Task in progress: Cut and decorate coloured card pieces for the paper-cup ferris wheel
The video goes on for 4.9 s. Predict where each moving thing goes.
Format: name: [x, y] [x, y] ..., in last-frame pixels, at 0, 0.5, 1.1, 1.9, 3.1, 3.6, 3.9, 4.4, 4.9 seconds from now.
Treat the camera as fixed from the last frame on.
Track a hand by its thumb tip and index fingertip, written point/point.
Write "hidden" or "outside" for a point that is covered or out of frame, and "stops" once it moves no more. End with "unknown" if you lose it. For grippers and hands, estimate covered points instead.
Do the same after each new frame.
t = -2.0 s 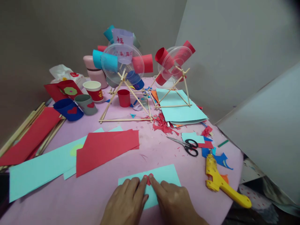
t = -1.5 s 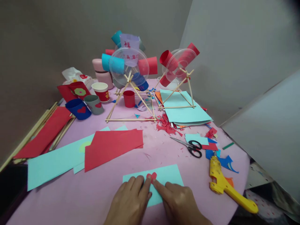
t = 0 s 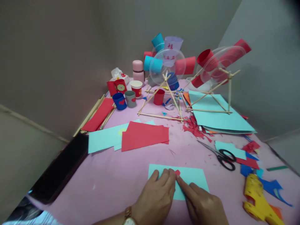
light blue card with red heart: [178, 184] [177, 179] [178, 179] [177, 180] [176, 179] [176, 179] [175, 179] [177, 181] [177, 182]
left hand: [173, 190]/[177, 178] [167, 181]/[175, 175] [171, 184]/[174, 174] [171, 183]/[175, 176] [168, 181]/[172, 174] [169, 181]/[174, 172] [169, 180]/[173, 170] [173, 187]/[178, 175] [174, 189]/[177, 180]
right hand: [189, 191]/[177, 177] [188, 188]/[178, 172] [193, 183]/[187, 166] [190, 182]/[179, 169] [188, 184]/[176, 176] [189, 184]/[178, 168] [189, 185]/[179, 168] [190, 189]/[178, 175] [189, 188]/[176, 174]

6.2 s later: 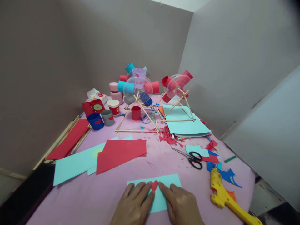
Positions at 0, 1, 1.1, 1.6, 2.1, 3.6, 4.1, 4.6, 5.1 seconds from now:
light blue card with red heart: [157, 195] [155, 196] [154, 188] [147, 152] [144, 153] hidden [139, 169] [137, 170] [142, 171]
left hand: [152, 204]/[157, 192] [138, 189]/[140, 187] [139, 177]/[138, 179] [138, 162]/[141, 168] [141, 160]/[145, 163] unknown
right hand: [169, 198]/[157, 185] [174, 183]/[177, 180] [173, 170]/[177, 168] [168, 150]/[163, 144] [147, 160]/[146, 176] unknown

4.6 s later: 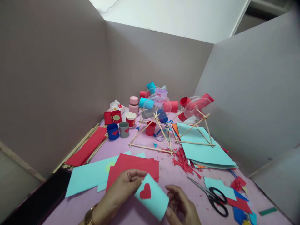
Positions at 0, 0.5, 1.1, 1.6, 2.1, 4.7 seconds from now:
light blue card with red heart: [152, 197] [164, 195] [157, 201] [153, 201] [157, 198] [191, 175]
left hand: [148, 178]/[149, 177] [153, 183]/[153, 183] [153, 189]/[153, 182] [150, 189]/[153, 180] [152, 185]/[152, 179] [161, 193]/[162, 193]
right hand: [163, 209]/[164, 191] [161, 206]/[163, 214] [158, 211]/[158, 209] [160, 208]/[160, 208] [164, 207]/[164, 208] [174, 182]/[176, 191]

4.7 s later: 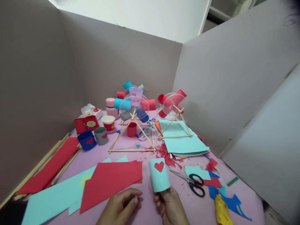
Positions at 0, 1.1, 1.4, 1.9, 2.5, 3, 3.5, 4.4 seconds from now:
light blue card with red heart: [159, 174] outside outside [136, 212] [125, 210] [129, 205] [102, 195] [69, 183]
red card sheets: [111, 182] [111, 182] [111, 182] [111, 182] [111, 182] [111, 182] [111, 182] [136, 168]
left hand: [142, 198]/[145, 197] [132, 203]/[142, 187] [134, 193]/[140, 186] [131, 186]/[134, 181] [132, 189]/[131, 195] [131, 198]/[130, 206] unknown
right hand: [155, 182]/[158, 190] [149, 194]/[149, 190] [150, 200]/[143, 205] [158, 209]/[157, 214] [149, 224]/[147, 202] [148, 197]/[149, 204] [145, 196]/[148, 204] [147, 196]/[147, 184]

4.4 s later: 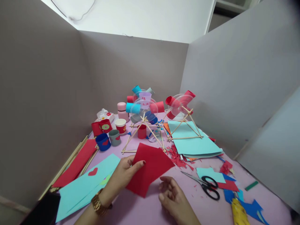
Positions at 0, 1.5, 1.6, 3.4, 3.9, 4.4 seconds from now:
red card sheets: [149, 167] [153, 196] [151, 197] hidden hidden [151, 204]
left hand: [146, 161]/[148, 167] [153, 184]/[149, 192] [151, 182]/[150, 191] [88, 184]/[89, 170] [94, 184]/[91, 174] [91, 168]/[92, 173]
right hand: [160, 194]/[159, 183] [165, 182]/[166, 190] [165, 183]/[166, 192] unknown

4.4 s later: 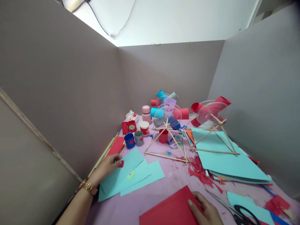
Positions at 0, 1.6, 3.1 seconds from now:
light blue card with red heart: [123, 169] [131, 160] [131, 160]
red card sheets: [171, 209] outside [189, 218]
left hand: [122, 160]/[122, 164] [175, 204]/[180, 213] [189, 210]/[191, 208]
right hand: [187, 199]/[186, 201] [216, 210]/[210, 203] [202, 214]/[188, 214]

